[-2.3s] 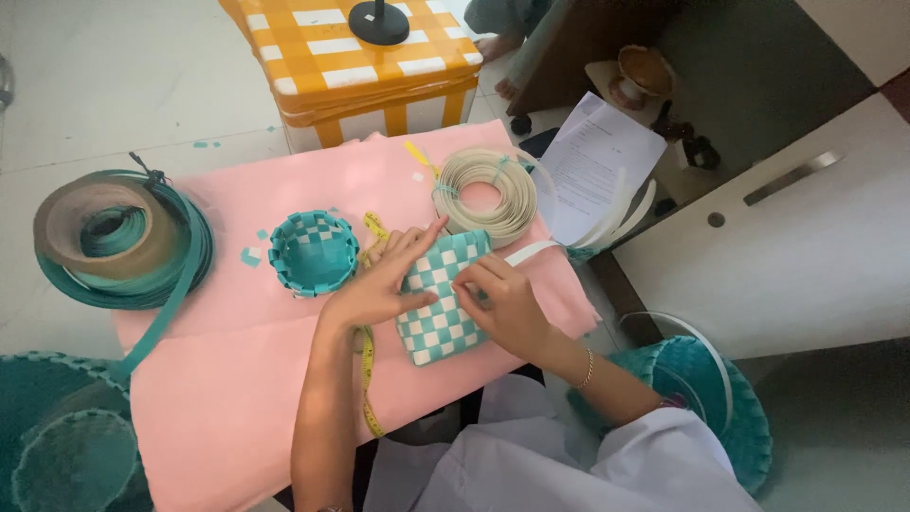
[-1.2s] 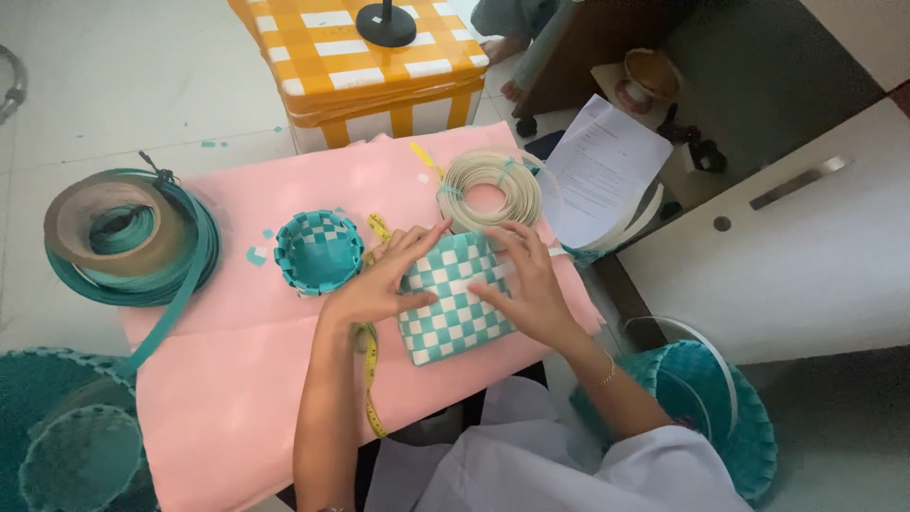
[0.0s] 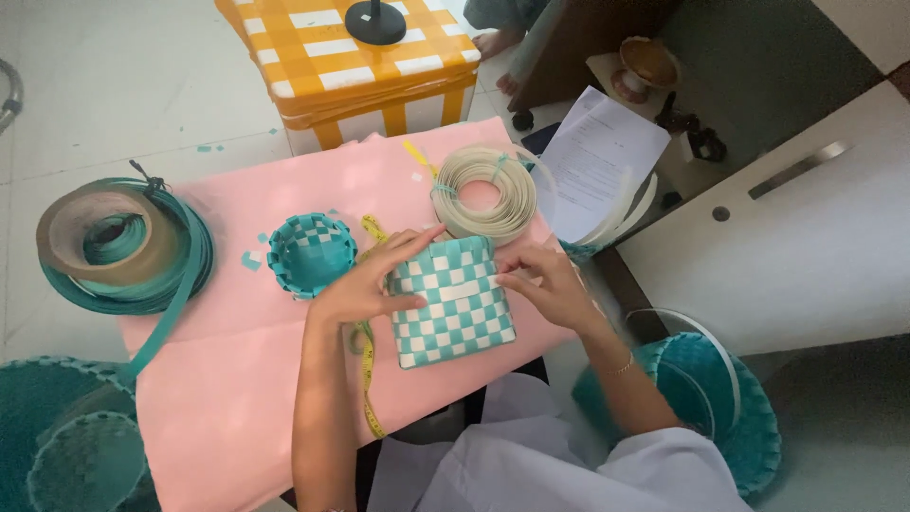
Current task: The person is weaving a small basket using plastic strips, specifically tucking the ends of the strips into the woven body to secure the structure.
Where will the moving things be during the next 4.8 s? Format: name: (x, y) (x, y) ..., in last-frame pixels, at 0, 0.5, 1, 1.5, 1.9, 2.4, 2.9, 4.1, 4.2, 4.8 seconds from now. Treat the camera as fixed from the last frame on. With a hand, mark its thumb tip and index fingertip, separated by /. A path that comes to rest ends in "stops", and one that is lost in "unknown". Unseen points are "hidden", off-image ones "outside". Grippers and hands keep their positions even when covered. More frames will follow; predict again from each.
teal and white checkered woven basket: (451, 302) (449, 299) (446, 298) (442, 298) (450, 297) (454, 257) (444, 261) (456, 269) stops
long white plastic strip: (540, 270) (537, 268) (554, 263) (548, 265) (550, 258) (545, 260) (535, 251) (563, 272) (564, 273) (568, 285)
left hand: (427, 304)/(440, 223) (425, 299)/(436, 223) (419, 293)/(423, 223) (419, 272)/(428, 247) (432, 271)/(436, 238) (458, 295)/(453, 230) (460, 278)/(454, 265) (473, 274)/(437, 277) (471, 273)/(437, 276) (473, 273)/(442, 254)
right hand: (497, 281)/(501, 280) (492, 274)/(495, 276) (462, 288)/(459, 276) (450, 290)/(463, 275) (467, 293)/(483, 282) (452, 269)/(470, 266) (463, 274)/(464, 272) (487, 280)/(491, 283) stops

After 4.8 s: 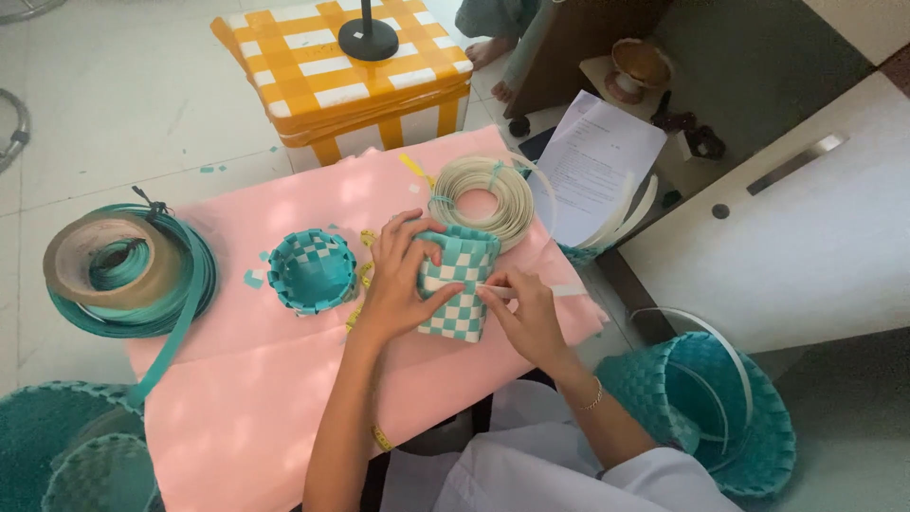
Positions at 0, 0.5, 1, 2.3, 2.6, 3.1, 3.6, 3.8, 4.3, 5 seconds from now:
teal and white checkered woven basket: (454, 282) (457, 282) (453, 285) (432, 274) (439, 279) (452, 284) (438, 311) stops
long white plastic strip: (564, 290) (571, 291) (570, 294) (516, 257) (513, 249) (503, 214) (532, 240) (540, 258) (561, 261) (542, 266)
left hand: (469, 283)/(437, 265) (463, 282)/(446, 260) (468, 290)/(452, 236) (407, 245)/(417, 234) (415, 249)/(419, 238) (440, 286)/(433, 243) (422, 292)/(422, 268) (427, 294)/(424, 275) (430, 297)/(428, 277) (434, 310)/(437, 254)
right hand: (479, 288)/(486, 292) (494, 295)/(493, 299) (491, 295)/(489, 297) (408, 295)/(406, 282) (416, 291)/(423, 290) (448, 285)/(453, 286) (471, 281)/(484, 278) (477, 288)/(488, 286) (481, 292)/(498, 287) (450, 306)/(482, 228)

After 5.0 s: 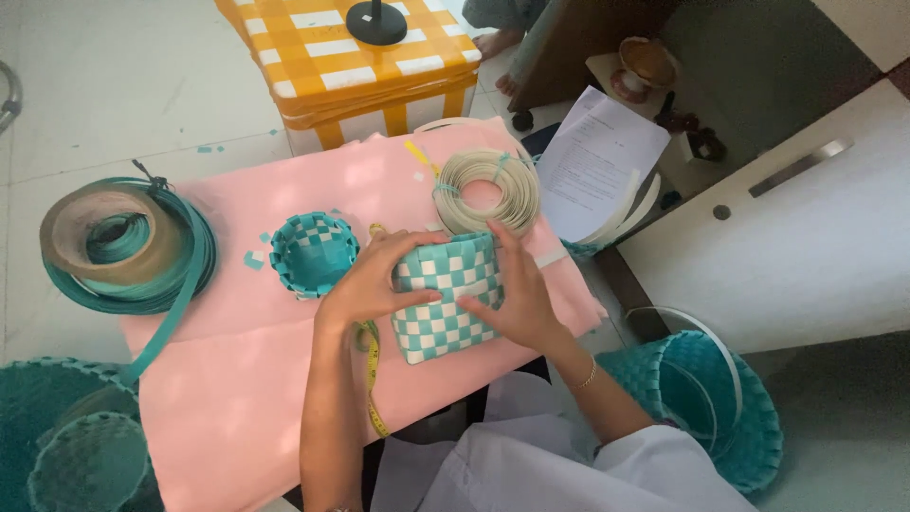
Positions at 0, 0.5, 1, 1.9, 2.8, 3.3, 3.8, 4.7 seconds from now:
long white plastic strip: (550, 257) (545, 257) (545, 259) (538, 257) (535, 257) (533, 251) (530, 249) (534, 255)
left hand: (440, 297)/(445, 241) (435, 298)/(446, 240) (434, 297)/(447, 244) (418, 298)/(449, 243) (432, 305)/(455, 245) stops
right hand: (456, 294)/(491, 216) (461, 286)/(467, 230) (433, 303)/(458, 233) (439, 292)/(465, 233) (441, 299)/(466, 245) (446, 296)/(466, 233) (438, 297)/(463, 233) (442, 296)/(464, 241)

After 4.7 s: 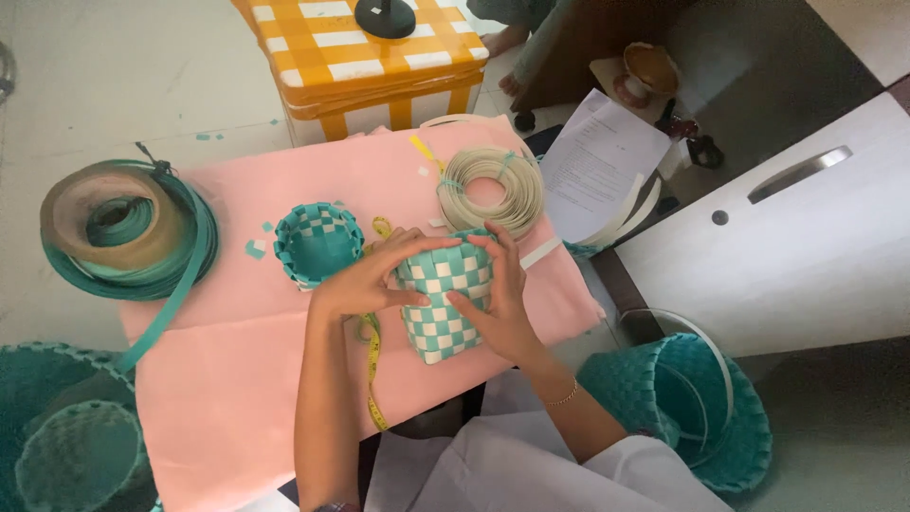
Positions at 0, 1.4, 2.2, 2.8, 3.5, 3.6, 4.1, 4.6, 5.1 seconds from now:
teal and white checkered woven basket: (446, 296) (447, 295) (461, 292) (449, 283) (463, 279) (463, 278) (456, 280) stops
long white plastic strip: (540, 253) (549, 240) (544, 263) (529, 230) (533, 238) (533, 239) (528, 231) stops
left hand: (433, 301)/(457, 241) (430, 261)/(422, 270) (432, 268)/(440, 258) (438, 254)/(434, 250) (440, 265)/(442, 242) (445, 264)/(443, 243) (446, 260)/(439, 241) stops
right hand: (446, 291)/(469, 236) (462, 284)/(449, 289) (423, 306)/(445, 302) (448, 296)/(447, 281) (414, 320)/(424, 319) (407, 330)/(411, 326) (448, 312)/(452, 304) (452, 289)/(453, 293) (448, 287)/(448, 292)

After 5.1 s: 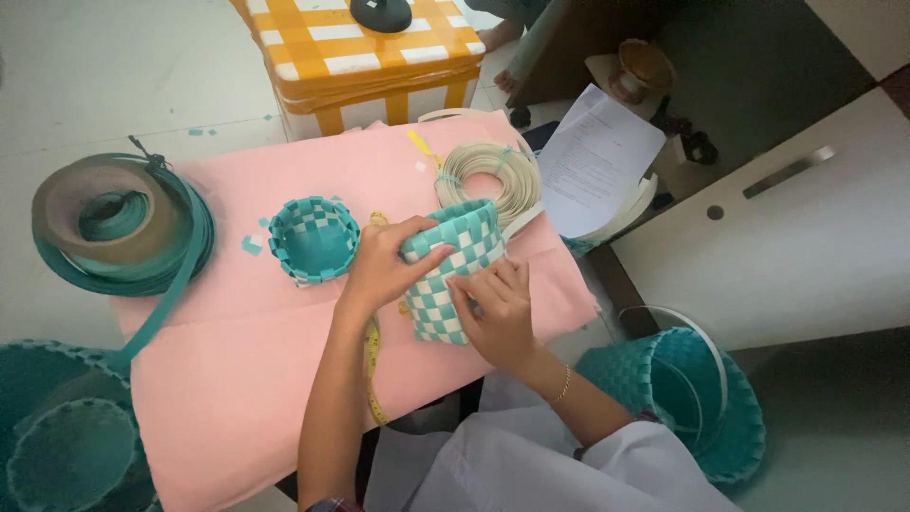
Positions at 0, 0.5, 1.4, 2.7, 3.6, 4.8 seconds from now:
left hand: (446, 247)/(440, 232) (445, 248)/(440, 234) (445, 251)/(437, 237) (442, 252)/(436, 233) (443, 257)/(437, 238) (394, 228)/(404, 223)
right hand: (447, 280)/(448, 285) (445, 281)/(444, 279) (449, 280)/(435, 277) (457, 278)/(472, 214) (431, 284)/(469, 224) (462, 248)/(484, 194)

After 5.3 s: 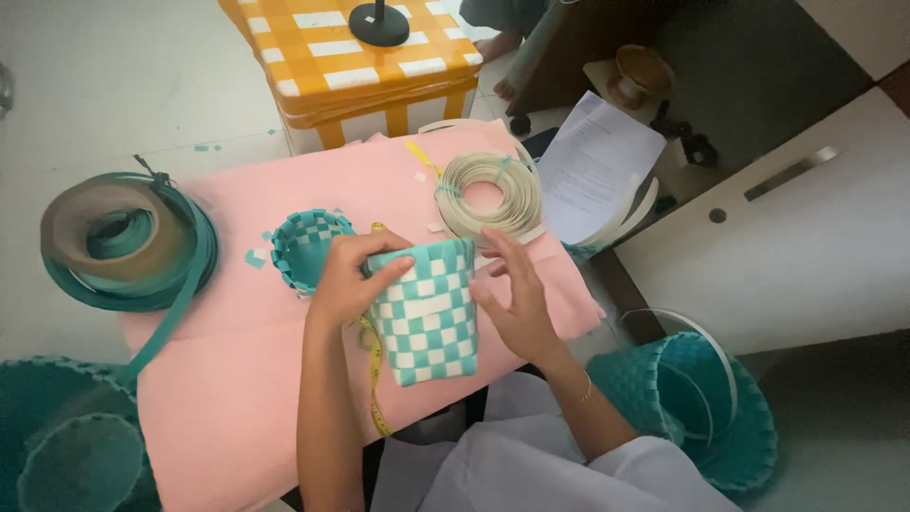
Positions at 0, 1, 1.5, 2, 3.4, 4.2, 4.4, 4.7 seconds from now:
teal and white checkered woven basket: (425, 310) (412, 311) (400, 318) (387, 329) (443, 311) (476, 304) (463, 316) (452, 306)
long white plastic strip: (528, 238) (517, 247) (510, 252) (521, 272) (526, 283) (527, 254) (534, 254) (529, 247)
left hand: (412, 262)/(412, 258) (398, 239)/(402, 258) (367, 251)/(366, 266) (319, 263)/(334, 267) (435, 283)/(407, 284) (434, 309)/(454, 259) (431, 315)/(453, 257) (428, 305)/(450, 261)
right hand: (470, 283)/(484, 227) (460, 290)/(461, 284) (464, 301)/(461, 285) (465, 318)/(468, 318) (513, 289)/(512, 288) (532, 264)/(535, 242) (511, 283)/(503, 266) (467, 323)/(441, 320)

